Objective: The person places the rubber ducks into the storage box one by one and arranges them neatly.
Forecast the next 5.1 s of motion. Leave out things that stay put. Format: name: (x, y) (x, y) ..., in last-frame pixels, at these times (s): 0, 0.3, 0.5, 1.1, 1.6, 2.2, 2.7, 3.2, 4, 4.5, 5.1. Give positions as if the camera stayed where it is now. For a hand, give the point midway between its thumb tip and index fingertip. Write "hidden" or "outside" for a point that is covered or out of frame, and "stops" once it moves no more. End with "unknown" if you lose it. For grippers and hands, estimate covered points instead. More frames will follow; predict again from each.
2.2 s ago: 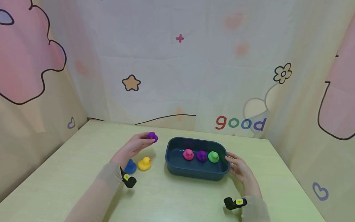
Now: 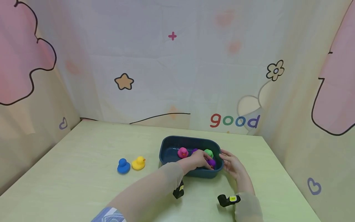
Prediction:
yellow rubber duck: (139, 163) (139, 163) (139, 163) (139, 163) (139, 163) (139, 163) (138, 164) (139, 162) (137, 144) (134, 143) (132, 143)
left hand: (212, 161) (210, 163) (209, 163) (202, 152) (173, 136) (152, 144) (148, 155) (147, 159) (143, 139) (140, 137) (139, 138)

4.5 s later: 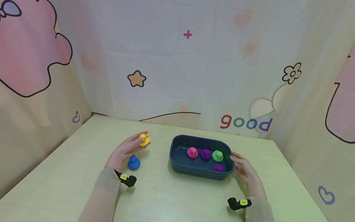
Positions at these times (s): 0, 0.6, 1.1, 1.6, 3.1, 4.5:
yellow rubber duck: (144, 140) (143, 140) (142, 140) (144, 139) (201, 153) (206, 166)
left hand: (150, 135) (148, 135) (149, 136) (149, 135) (204, 149) (207, 162)

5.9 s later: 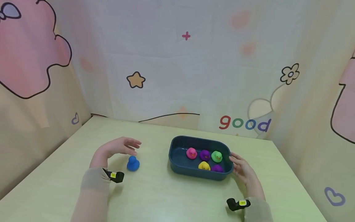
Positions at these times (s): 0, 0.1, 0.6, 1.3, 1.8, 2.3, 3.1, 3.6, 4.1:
blue rubber duck: (133, 164) (133, 164) (133, 164) (134, 163) (140, 153) (146, 147) (147, 153) stops
left hand: (144, 146) (142, 148) (141, 157) (141, 156) (145, 147) (150, 143) (152, 150) (150, 146) (152, 146)

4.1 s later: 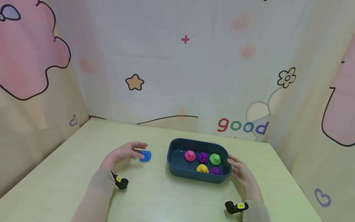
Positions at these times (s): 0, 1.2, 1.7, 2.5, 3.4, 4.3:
blue rubber duck: (145, 156) (145, 155) (142, 145) (152, 139) (188, 148) (192, 160)
left hand: (150, 148) (151, 152) (148, 142) (157, 136) (192, 147) (196, 159)

